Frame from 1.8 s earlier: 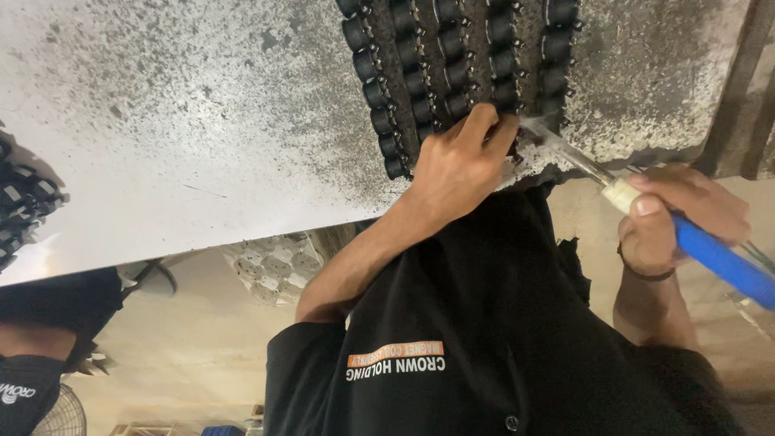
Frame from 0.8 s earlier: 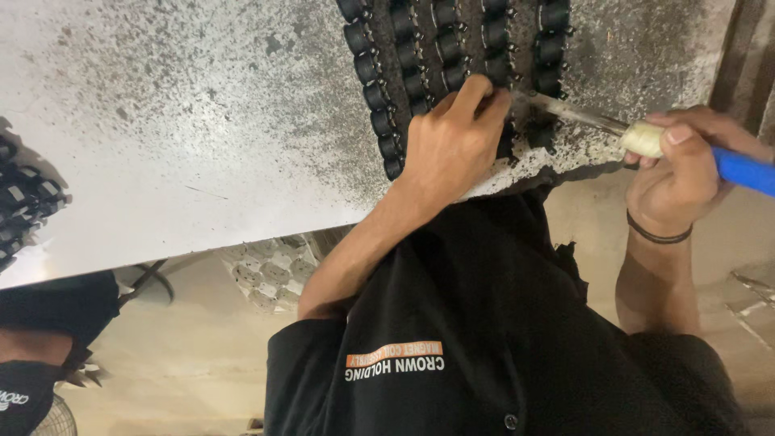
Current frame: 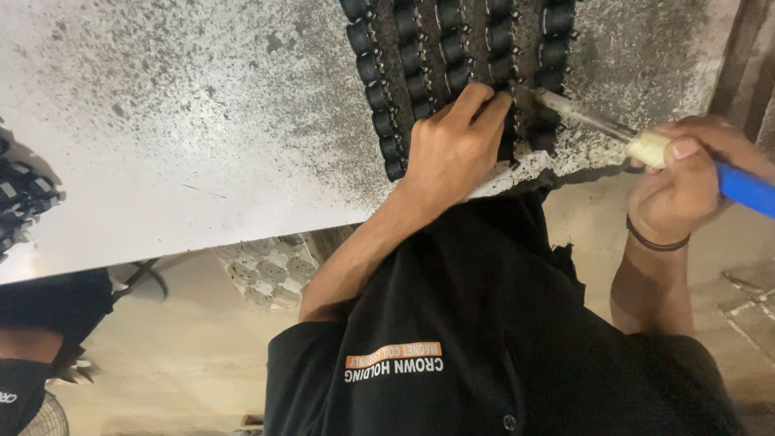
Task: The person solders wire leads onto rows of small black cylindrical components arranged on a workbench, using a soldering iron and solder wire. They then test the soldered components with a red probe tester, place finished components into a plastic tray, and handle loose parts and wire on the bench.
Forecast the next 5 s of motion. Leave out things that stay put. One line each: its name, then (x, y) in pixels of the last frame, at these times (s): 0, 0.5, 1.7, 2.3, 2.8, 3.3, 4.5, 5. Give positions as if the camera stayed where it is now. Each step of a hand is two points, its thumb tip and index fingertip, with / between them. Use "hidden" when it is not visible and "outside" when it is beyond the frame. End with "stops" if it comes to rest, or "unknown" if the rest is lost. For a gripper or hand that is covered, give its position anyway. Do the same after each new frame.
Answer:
blue soldering iron with short cream collar: (656, 151) (652, 176) (692, 181) (681, 130) (688, 136) (674, 162) (702, 95) (684, 133)
thin length of solder wire: (511, 97) (517, 109) (557, 145) (541, 57) (540, 62) (526, 77) (526, 0) (521, 17)
left hand: (495, 116)/(503, 96) (502, 125)/(512, 105) (498, 163)/(529, 140) (510, 81)/(532, 53) (523, 90)/(536, 59) (507, 94)/(521, 77) (493, 38)/(517, 1) (491, 51)/(513, 21)
right hand: (681, 143)/(690, 136) (686, 165)/(689, 155) (731, 178)/(741, 172) (711, 120)/(718, 111) (722, 130)/(741, 121) (719, 148)/(733, 142) (751, 85)/(761, 69) (725, 125)/(740, 113)

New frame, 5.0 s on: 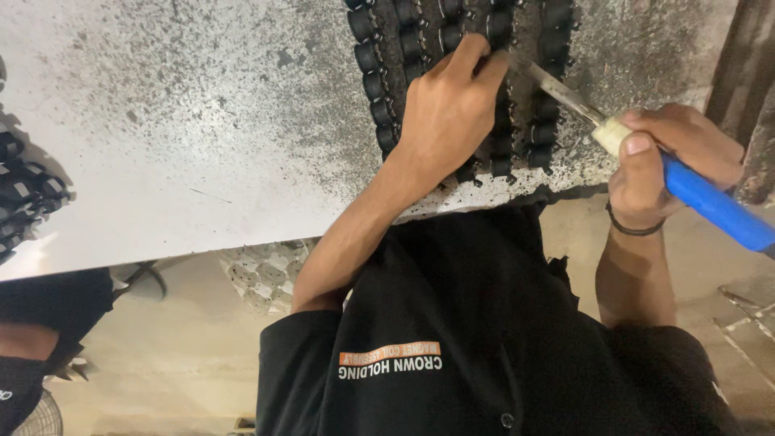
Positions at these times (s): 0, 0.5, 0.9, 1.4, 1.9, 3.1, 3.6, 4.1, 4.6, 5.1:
blue soldering iron with short cream collar: (626, 144) (636, 147) (683, 116) (673, 88) (660, 93) (733, 84) (689, 60) (675, 52) (677, 56) (677, 76)
thin length of solder wire: (507, 55) (506, 67) (518, 38) outside (524, 16) (531, 57) outside outside outside outside
left hand: (486, 77)/(502, 57) (485, 88)/(496, 73) (476, 137)/(521, 100) (504, 21)/outside (491, 49)/(518, 13) (507, 76)/(536, 37) outside outside (509, 6)/outside (508, 19)/outside
right hand: (654, 139)/(664, 131) (659, 143)/(684, 141) (723, 117)/(729, 103) (706, 84)/(719, 74) (692, 84)/(696, 69) (765, 77)/(763, 67) (726, 45)/(747, 25) (709, 43)/(727, 24) (712, 45)/(718, 28) (702, 67)/(730, 49)

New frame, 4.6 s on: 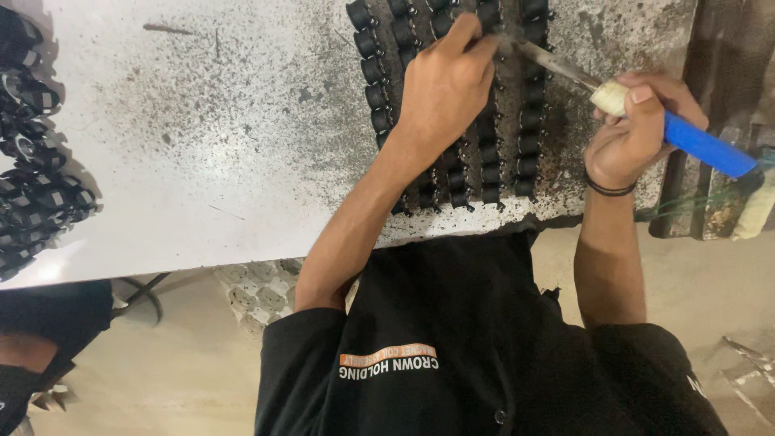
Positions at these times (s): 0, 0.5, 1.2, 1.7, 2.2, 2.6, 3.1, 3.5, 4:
blue soldering iron with short cream collar: (621, 103) (622, 114) (626, 94) (624, 81) (626, 80) (617, 91) (623, 76) (618, 56) (616, 57)
thin length of solder wire: (500, 40) (497, 53) (503, 33) (498, 26) (496, 31) (494, 34) (491, 15) outside (485, 1)
left hand: (486, 60)/(494, 45) (485, 69)/(490, 55) (479, 52)/(496, 24) (485, 46)/(489, 36) (483, 50)/(489, 34) (486, 48)/(488, 42) (478, 22)/(487, 9) (469, 17)/(478, 3) (470, 18)/(471, 11)
right hand: (646, 95)/(650, 82) (639, 111)/(659, 98) (654, 87)/(663, 75) (653, 71)/(641, 65) (651, 73)/(643, 67) (646, 87)/(640, 79) (647, 77)/(653, 65) (644, 47)/(652, 34) (642, 51)/(644, 39)

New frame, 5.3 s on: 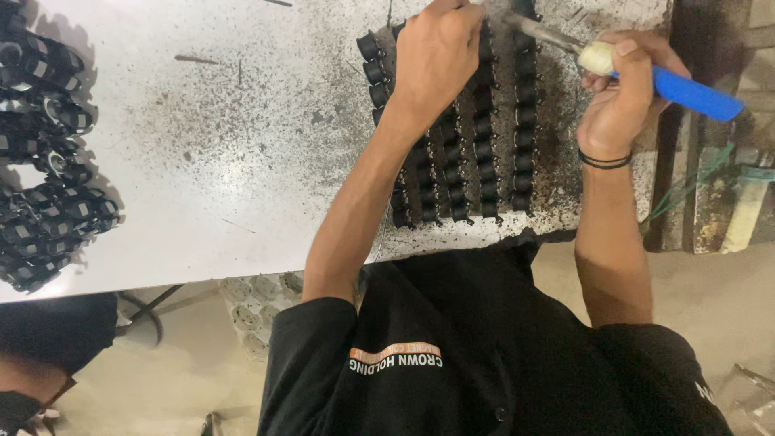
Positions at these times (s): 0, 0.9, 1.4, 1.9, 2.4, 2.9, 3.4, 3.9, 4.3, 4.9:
blue soldering iron with short cream collar: (608, 63) outside (763, 278) (721, 225) (721, 225) hidden hidden hidden hidden hidden
blue soldering iron with long taped grip: hidden hidden outside outside (729, 313) (609, 257) (642, 122) (636, 96) (634, 106) (635, 115)
thin length of solder wire: (486, 12) hidden hidden hidden hidden hidden hidden (550, 52) (547, 63) (544, 70)
left hand: (473, 23)/(474, 21) (328, 319)/(322, 360) unknown
right hand: (631, 47)/(623, 43) outside outside/(764, 290) (756, 254)/(768, 251) (702, 324)/(722, 329) (577, 305)/(596, 301) (663, 143)/(647, 115) (633, 91)/(637, 81) (626, 103)/(632, 89) (626, 112)/(630, 100)

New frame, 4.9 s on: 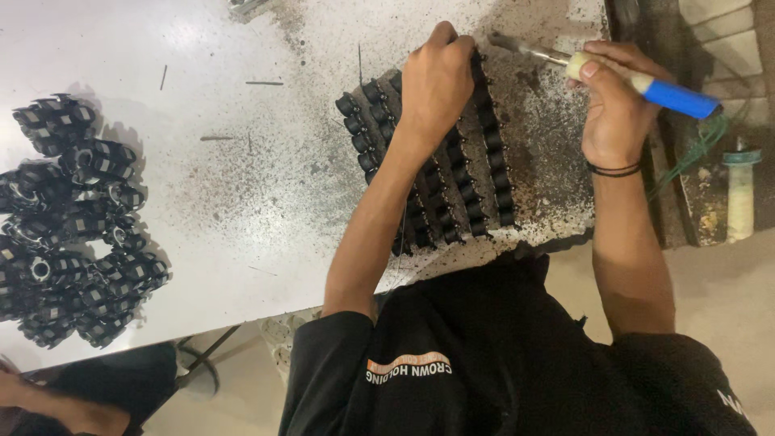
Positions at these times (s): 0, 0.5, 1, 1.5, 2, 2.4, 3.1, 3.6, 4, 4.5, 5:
blue soldering iron with long taped grip: (598, 71) (592, 76) (602, 112) (596, 119) (588, 120) (593, 121) (617, 145) (601, 151) (608, 153) (592, 157) (607, 181)
thin length of solder wire: (475, 44) (474, 48) (476, 74) (484, 82) (480, 81) (481, 84) (472, 97) (492, 111) (488, 111) (485, 110) (490, 135)
left hand: (465, 53)/(466, 52) (465, 53)/(467, 47) (464, 84)/(468, 71) (474, 91)/(477, 82) (470, 90)/(479, 79) (473, 92)/(477, 83) (470, 112)/(472, 102) (479, 124)/(486, 117) (479, 126)/(487, 114) (476, 119)/(477, 112) (476, 147)/(483, 135)
right hand: (588, 70)/(589, 54) (585, 74)/(587, 56) (602, 108)/(604, 89) (594, 116)/(600, 99) (587, 117)/(610, 102) (594, 116)/(608, 99) (617, 139)/(626, 121) (598, 147)/(605, 131) (599, 150)/(603, 133) (587, 152)/(590, 135) (606, 177)/(618, 161)

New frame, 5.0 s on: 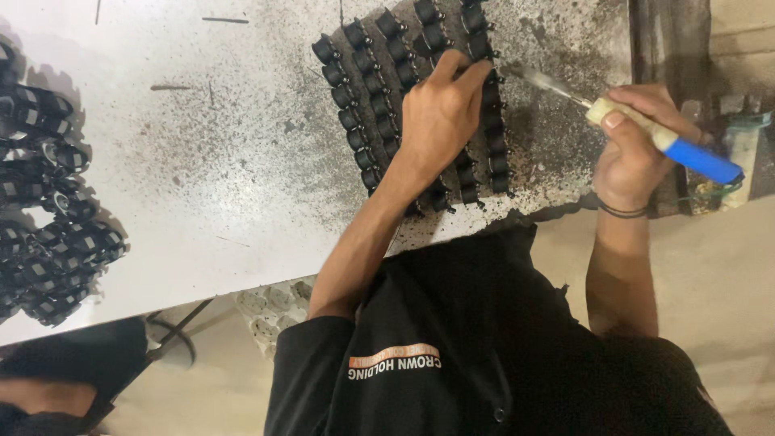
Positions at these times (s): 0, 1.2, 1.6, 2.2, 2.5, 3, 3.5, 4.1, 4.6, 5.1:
blue soldering iron with long taped grip: (619, 120) (612, 114) (593, 122) (590, 123) (580, 126) (603, 135) (599, 137) (594, 130) (587, 144) (578, 142)
thin length of solder wire: (494, 64) (482, 65) (486, 62) (481, 59) (481, 56) (488, 77) (484, 81) (482, 82) (485, 82) (485, 74)
left hand: (477, 79)/(486, 64) (473, 81)/(481, 65) (472, 80)/(481, 63) (471, 75)/(476, 64) (470, 73)/(472, 61) (473, 99)/(483, 73) (472, 98)/(478, 79) (467, 105)/(477, 84) (473, 102)/(478, 84) (471, 92)/(477, 76)
right hand: (617, 116)/(632, 98) (602, 107)/(624, 88) (585, 111)/(598, 94) (571, 118)/(583, 99) (576, 120)/(589, 104) (600, 133)/(621, 118) (602, 131)/(616, 114) (596, 125)/(617, 105) (589, 135)/(605, 120) (568, 137)/(587, 121)

